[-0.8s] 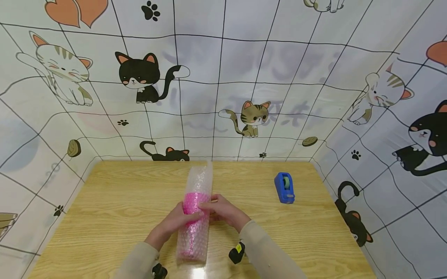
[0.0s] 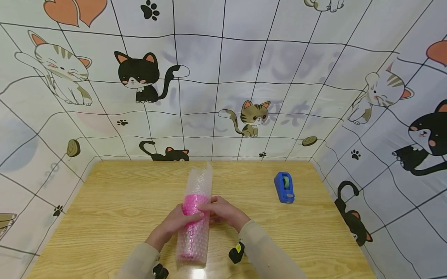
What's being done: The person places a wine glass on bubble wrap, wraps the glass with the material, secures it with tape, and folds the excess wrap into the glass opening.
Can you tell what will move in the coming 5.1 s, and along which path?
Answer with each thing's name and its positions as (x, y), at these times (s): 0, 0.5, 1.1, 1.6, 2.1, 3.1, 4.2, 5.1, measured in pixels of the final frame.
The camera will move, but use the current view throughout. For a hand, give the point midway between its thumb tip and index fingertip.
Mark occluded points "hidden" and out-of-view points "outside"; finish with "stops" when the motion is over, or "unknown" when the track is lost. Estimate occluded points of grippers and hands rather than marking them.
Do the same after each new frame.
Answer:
right hand: (205, 206) (206, 205) (208, 205) (222, 207) (255, 200) (297, 200) (292, 203) (292, 206)

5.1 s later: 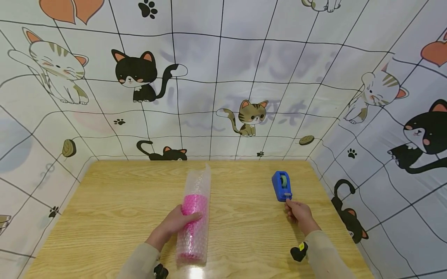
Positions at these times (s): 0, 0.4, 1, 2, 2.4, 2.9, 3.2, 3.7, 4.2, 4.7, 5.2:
piece of clear tape: (288, 198) (287, 198) (287, 196) (287, 197) (290, 202) (285, 201) (276, 201) (264, 199) (242, 201) (226, 203) (214, 202)
right hand: (290, 204) (289, 204) (290, 203) (290, 205) (292, 207) (287, 204) (280, 201) (267, 199) (246, 204) (228, 202) (216, 203)

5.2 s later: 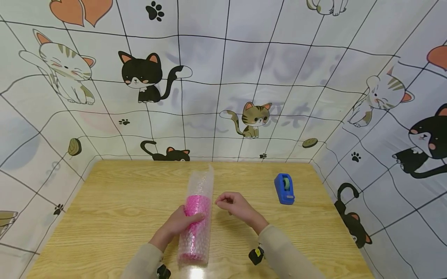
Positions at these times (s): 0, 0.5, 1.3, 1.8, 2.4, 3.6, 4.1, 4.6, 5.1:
piece of clear tape: (217, 203) (202, 201) (197, 202) (196, 202) (196, 201) hidden hidden hidden hidden
right hand: (219, 204) (206, 204) (199, 204) (198, 204) (197, 204) (201, 196) (201, 205) (202, 206) (205, 207)

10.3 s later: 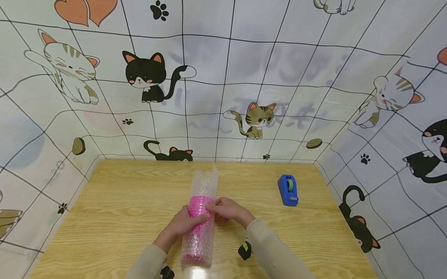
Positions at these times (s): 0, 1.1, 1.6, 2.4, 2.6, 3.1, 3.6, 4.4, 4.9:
pink wine glass in bubble wrap: (200, 217) (204, 209) (204, 203) (206, 189) (207, 186) (207, 185) (206, 187) stops
left hand: (203, 213) (205, 203) (205, 196) (204, 188) (204, 188) (204, 191) stops
right hand: (212, 208) (214, 198) (216, 190) (217, 184) (217, 184) (217, 188) (217, 191) (218, 175) (215, 180)

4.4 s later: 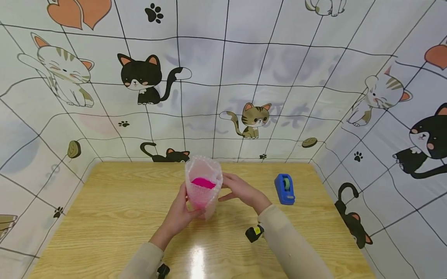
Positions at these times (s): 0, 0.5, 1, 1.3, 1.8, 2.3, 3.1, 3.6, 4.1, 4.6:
pink wine glass in bubble wrap: (203, 188) (204, 190) (203, 192) (202, 194) (202, 196) stops
left hand: (202, 195) (202, 195) (202, 195) (202, 194) (203, 194) (193, 178) (202, 183) (202, 185) (200, 184) (204, 188)
right hand: (215, 176) (212, 181) (210, 182) (208, 186) (211, 186) (212, 185) (212, 187) (210, 189) (212, 189) (215, 190)

